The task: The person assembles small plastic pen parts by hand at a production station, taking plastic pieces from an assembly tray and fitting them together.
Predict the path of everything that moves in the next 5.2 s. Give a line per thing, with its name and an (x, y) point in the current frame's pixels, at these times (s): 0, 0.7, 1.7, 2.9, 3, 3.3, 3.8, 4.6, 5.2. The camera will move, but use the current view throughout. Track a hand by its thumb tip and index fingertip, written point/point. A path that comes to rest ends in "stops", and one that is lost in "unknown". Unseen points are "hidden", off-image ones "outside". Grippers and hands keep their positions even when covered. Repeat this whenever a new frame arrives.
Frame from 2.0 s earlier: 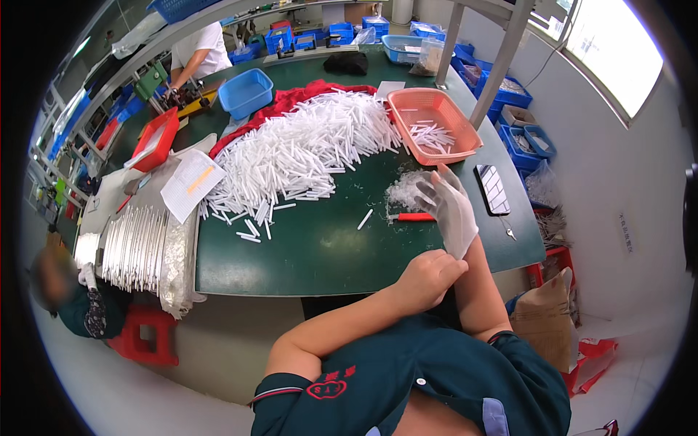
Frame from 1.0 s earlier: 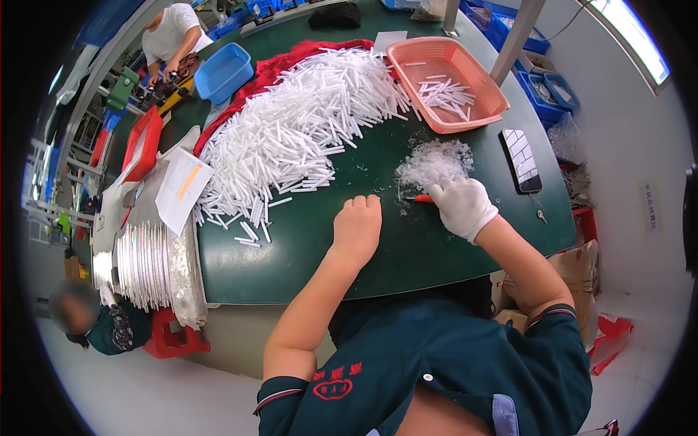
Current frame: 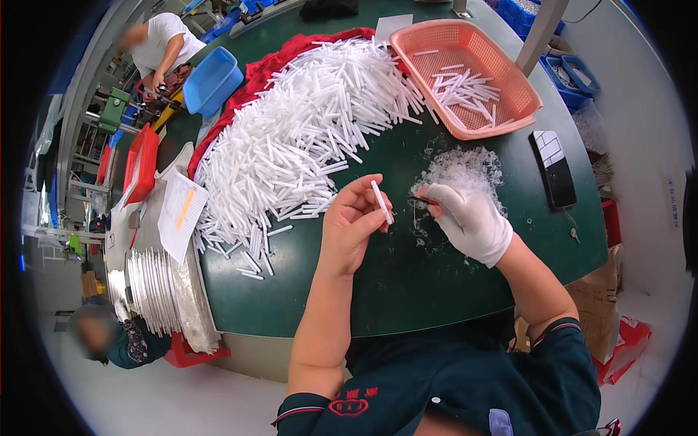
red-handled utility knife: (426, 201) (432, 221) (437, 224) (431, 227) (433, 224) (443, 209) (464, 245) (436, 215) (427, 215)
white plastic pen tube: (382, 203) (397, 218) (411, 224) (398, 211) (397, 210) (402, 215) (416, 187) hidden hidden
left hand: (384, 212)/(380, 177) (390, 218)/(382, 206) (404, 225)/(392, 219) (391, 212)/(382, 207) (390, 211)/(381, 205) (402, 215)/(385, 203) (328, 188)/(319, 185) (380, 206)/(376, 199) (389, 208)/(384, 181)
right hand: (432, 208)/(423, 192) (417, 234)/(429, 219) (418, 230)/(433, 222) (412, 240)/(432, 228) (414, 238)/(431, 226) (418, 223)/(422, 209) (439, 190)/(441, 191) (420, 228)/(428, 201) (422, 228)/(430, 208)

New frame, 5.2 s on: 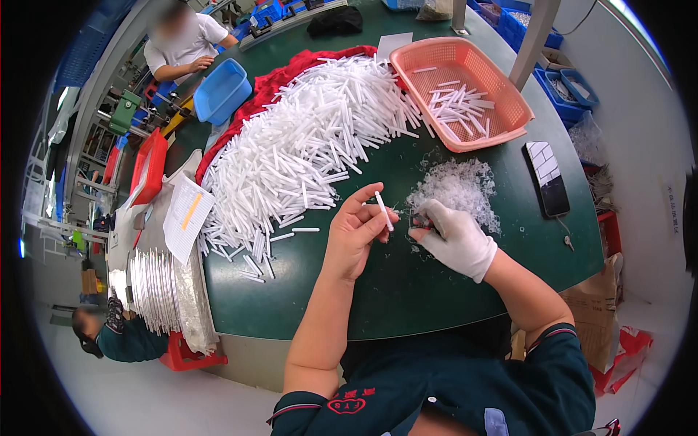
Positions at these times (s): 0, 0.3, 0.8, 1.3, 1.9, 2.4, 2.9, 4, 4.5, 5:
red-handled utility knife: (421, 221) (431, 215) (449, 203) (439, 215) (464, 250) (466, 248) (459, 249) (431, 215) stops
white plastic pen tube: (384, 211) (397, 224) (386, 213) (399, 220) (421, 195) (395, 205) (405, 213) (397, 222) (387, 221) (381, 210)
left hand: (386, 214)/(382, 190) (394, 222)/(390, 208) (370, 209)/(368, 209) (405, 229)/(404, 220) (389, 222)/(376, 188) (375, 211)/(381, 210) (385, 211)/(393, 221) (393, 237)/(394, 217) (390, 226)/(384, 196) (370, 209)/(370, 205)
right hand: (416, 234)/(424, 215) (411, 238)/(406, 211) (426, 215)/(441, 213) (417, 222)/(420, 213) (443, 192)/(443, 200) (443, 196)/(445, 195) (423, 209)/(423, 210) (421, 226)/(431, 213) (419, 225)/(428, 218) (414, 229)/(418, 223)

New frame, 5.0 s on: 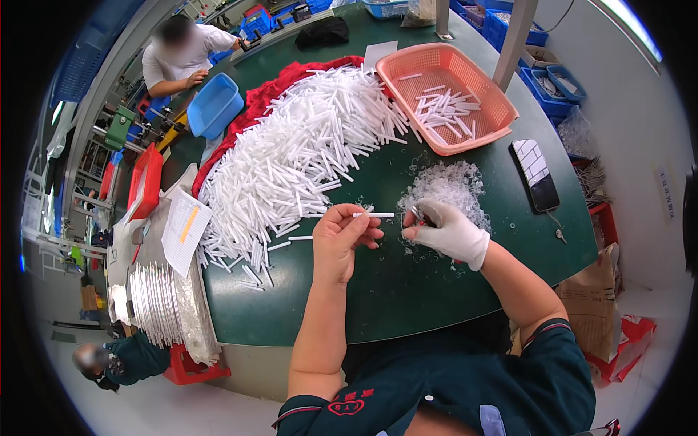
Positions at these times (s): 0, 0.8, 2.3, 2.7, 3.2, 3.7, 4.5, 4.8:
red-handled utility knife: (420, 217) (462, 222) (410, 224) (411, 224) (412, 221) (412, 218) (417, 226) (448, 251)
white plastic pen tube: hidden (365, 222) (400, 229) (400, 229) (401, 228) (384, 220) (382, 224) (391, 210)
left hand: (363, 215)/(363, 211) (360, 228)/(357, 220) (399, 236)/(401, 224) (400, 237)/(402, 224) (400, 238)/(403, 224) (389, 232)/(387, 208) (369, 212)/(369, 207) (346, 202)/(352, 197)
right hand: (406, 232)/(410, 226) (441, 163)/(436, 168) (404, 234)/(424, 222) (406, 233)/(425, 223) unknown

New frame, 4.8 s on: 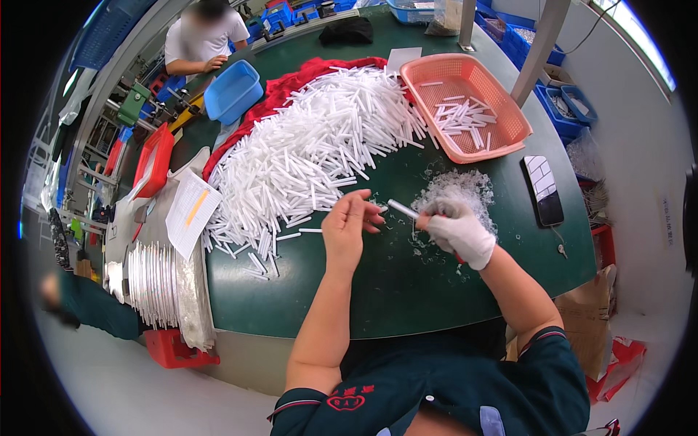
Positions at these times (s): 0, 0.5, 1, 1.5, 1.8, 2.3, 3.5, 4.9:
red-handled utility knife: (457, 255) (461, 244) (424, 219) (438, 212) (440, 214) (454, 208) (512, 198) (478, 221)
white plastic pen tube: hidden (386, 213) (397, 228) (414, 228) (412, 221) (405, 211) (359, 205) (408, 212)
left hand: (362, 198)/(368, 194) (374, 220)/(378, 206) (395, 233)/(398, 211) (413, 234)/(408, 226) (404, 224)/(395, 224) (392, 219)/(390, 225) (355, 214)/(344, 215) (402, 225)/(402, 228)
right hand: (424, 219)/(423, 219) (426, 198)/(427, 201) (414, 231)/(420, 210) (416, 214)/(420, 211) (422, 207)/(429, 202) (427, 209)/(436, 188) (536, 151)/(535, 154) (471, 174)/(469, 177)

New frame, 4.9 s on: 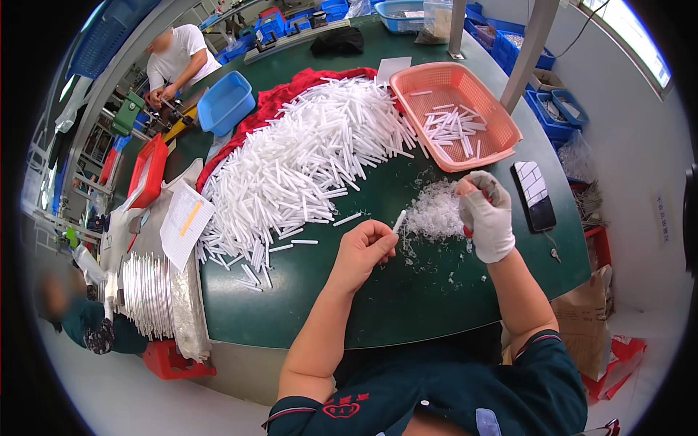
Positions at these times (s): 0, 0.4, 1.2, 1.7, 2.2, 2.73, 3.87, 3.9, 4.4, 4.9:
red-handled utility knife: (468, 229) (433, 224) (447, 218) (449, 220) (439, 213) (428, 232) (413, 225) (414, 225) (422, 223) (436, 221)
white plastic pen tube: (398, 222) (406, 224) (406, 229) (409, 236) (385, 232) (377, 225) hidden hidden hidden hidden
white plastic pen tube: (347, 219) (347, 219) (347, 219) (347, 219) (347, 219) (347, 219) (366, 230) (367, 232) (387, 231) (404, 233)
left hand: (392, 235)/(393, 238) (399, 237)/(403, 244) (398, 241)/(399, 245) (402, 243)/(409, 253) (382, 229)/(391, 234) (374, 223)/(377, 226) (356, 235)/(359, 225) (358, 236)/(361, 226) (386, 242)/(382, 224) (401, 248)/(395, 227)
right hand: (460, 183)/(457, 186) (405, 228)/(407, 224) (422, 229)/(421, 216) (419, 222)/(422, 217) (426, 223)/(436, 208) (411, 244)/(412, 236) (409, 234)/(419, 221) (411, 233)/(422, 224) (409, 235)/(417, 225) (411, 223)/(414, 221)

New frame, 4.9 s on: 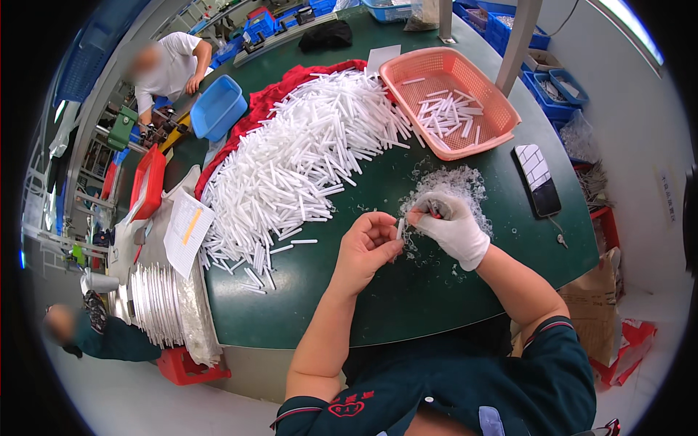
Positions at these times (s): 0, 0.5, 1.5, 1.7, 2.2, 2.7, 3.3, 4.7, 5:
red-handled utility knife: (435, 213) (438, 211) (450, 203) (437, 214) (429, 222) (433, 217) (438, 213) (471, 218) (456, 196)
left hand: (400, 243)/(393, 222) (398, 243)/(388, 222) (397, 240)/(388, 219) (399, 239)/(388, 214) (399, 239)/(393, 211) stops
right hand: (409, 217)/(412, 215) (419, 219)/(426, 213) (420, 202)/(423, 202) (410, 226)/(410, 219) (403, 227)/(406, 224) (404, 224)/(411, 224) (411, 214)/(413, 211) (458, 166)/(458, 168) (427, 198)/(434, 188)

